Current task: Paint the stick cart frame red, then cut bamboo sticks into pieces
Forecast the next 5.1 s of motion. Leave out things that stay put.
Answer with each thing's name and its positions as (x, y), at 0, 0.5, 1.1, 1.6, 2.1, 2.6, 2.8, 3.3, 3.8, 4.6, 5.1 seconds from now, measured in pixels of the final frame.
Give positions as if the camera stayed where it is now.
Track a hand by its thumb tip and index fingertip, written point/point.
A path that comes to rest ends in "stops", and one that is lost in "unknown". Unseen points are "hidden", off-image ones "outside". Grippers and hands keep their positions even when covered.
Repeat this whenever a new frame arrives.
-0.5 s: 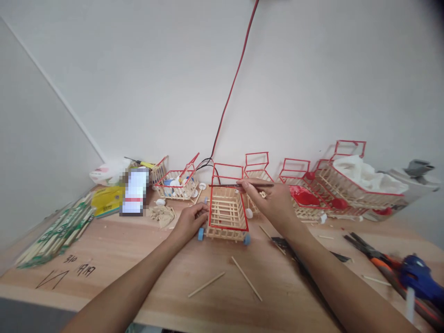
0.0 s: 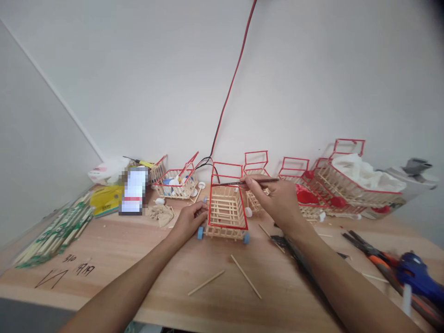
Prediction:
thin dark paintbrush: (246, 182) (248, 185) (253, 187) (248, 186) (248, 182) (250, 176) (251, 176) (262, 173) (272, 175) stops
right hand: (249, 181)/(241, 186) (251, 183)/(243, 191) (257, 179)/(253, 194) (257, 173)/(250, 183) (256, 172)/(249, 179) (257, 170)/(251, 175) (258, 171)/(251, 176) (266, 170)/(260, 180) (275, 167)/(269, 177) (273, 171)/(268, 180) (275, 174)/(270, 183)

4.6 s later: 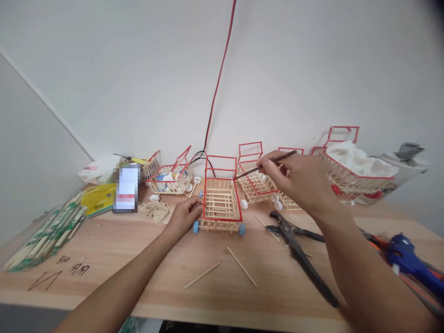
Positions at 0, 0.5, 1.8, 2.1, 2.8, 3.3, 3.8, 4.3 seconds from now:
thin dark paintbrush: (264, 166) (265, 166) (264, 168) (270, 165) (276, 160) (279, 158) (292, 162) (257, 185)
right hand: (265, 161)/(261, 171) (267, 164)/(262, 174) (267, 164)/(264, 174) (273, 162)/(269, 173) (280, 157)/(273, 169) (281, 156)/(275, 170) (293, 156)/(283, 171) (256, 176)/(253, 193)

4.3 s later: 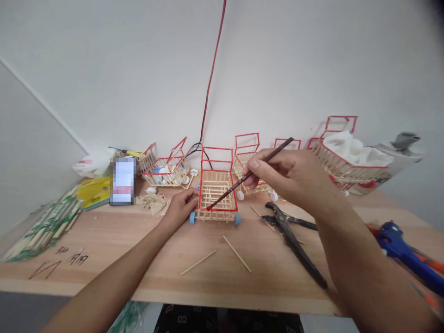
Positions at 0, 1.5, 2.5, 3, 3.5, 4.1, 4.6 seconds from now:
thin dark paintbrush: (250, 174) (239, 179) (364, 126) (314, 164) (316, 167) (318, 167) (310, 169)
stick cart with red rim and blue wheels: (216, 193) (216, 193) (216, 193) (216, 193) (210, 188) (217, 178) (213, 176)
left hand: (200, 199)/(202, 200) (201, 199)/(202, 201) (201, 199)/(202, 198) (200, 198)/(202, 197) (196, 192)/(196, 193) (203, 183)/(203, 183) (198, 181)/(201, 180)
right hand: (248, 164)/(246, 182) (239, 169)/(237, 185) (375, 119)/(354, 129) (334, 160)/(317, 164) (339, 162)/(322, 165) (339, 163)/(324, 167) (330, 164)/(315, 167)

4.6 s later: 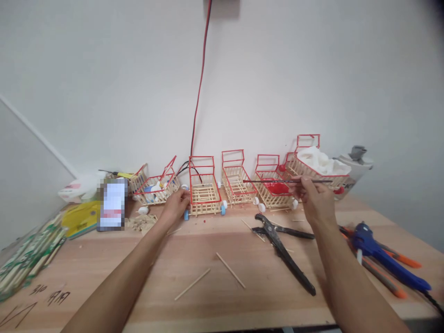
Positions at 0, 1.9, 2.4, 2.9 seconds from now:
thin dark paintbrush: (287, 181) (310, 182) (303, 180) (306, 185)
right hand: (302, 177)/(292, 179) (318, 177)/(309, 185) (315, 176)/(305, 181) (315, 179)/(308, 191)

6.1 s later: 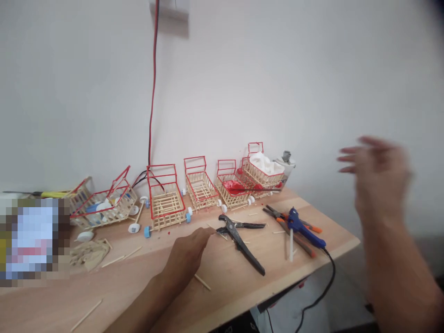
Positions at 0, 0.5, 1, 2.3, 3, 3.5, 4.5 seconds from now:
clear water bottle with white and grey lid: (285, 170) (286, 172) (288, 174) (278, 180) (277, 176) (275, 174) (264, 171)
left hand: (202, 239)/(215, 233) (206, 241)/(206, 246) stops

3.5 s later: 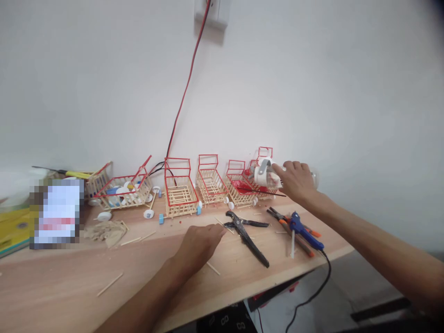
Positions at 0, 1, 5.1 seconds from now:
clear water bottle with white and grey lid: (285, 177) (275, 173) (281, 185)
left hand: (221, 232)/(218, 236) (220, 232)/(218, 237) (208, 211)/(200, 227)
right hand: (281, 183)/(274, 166) (273, 176)/(261, 163) (233, 272)/(214, 265)

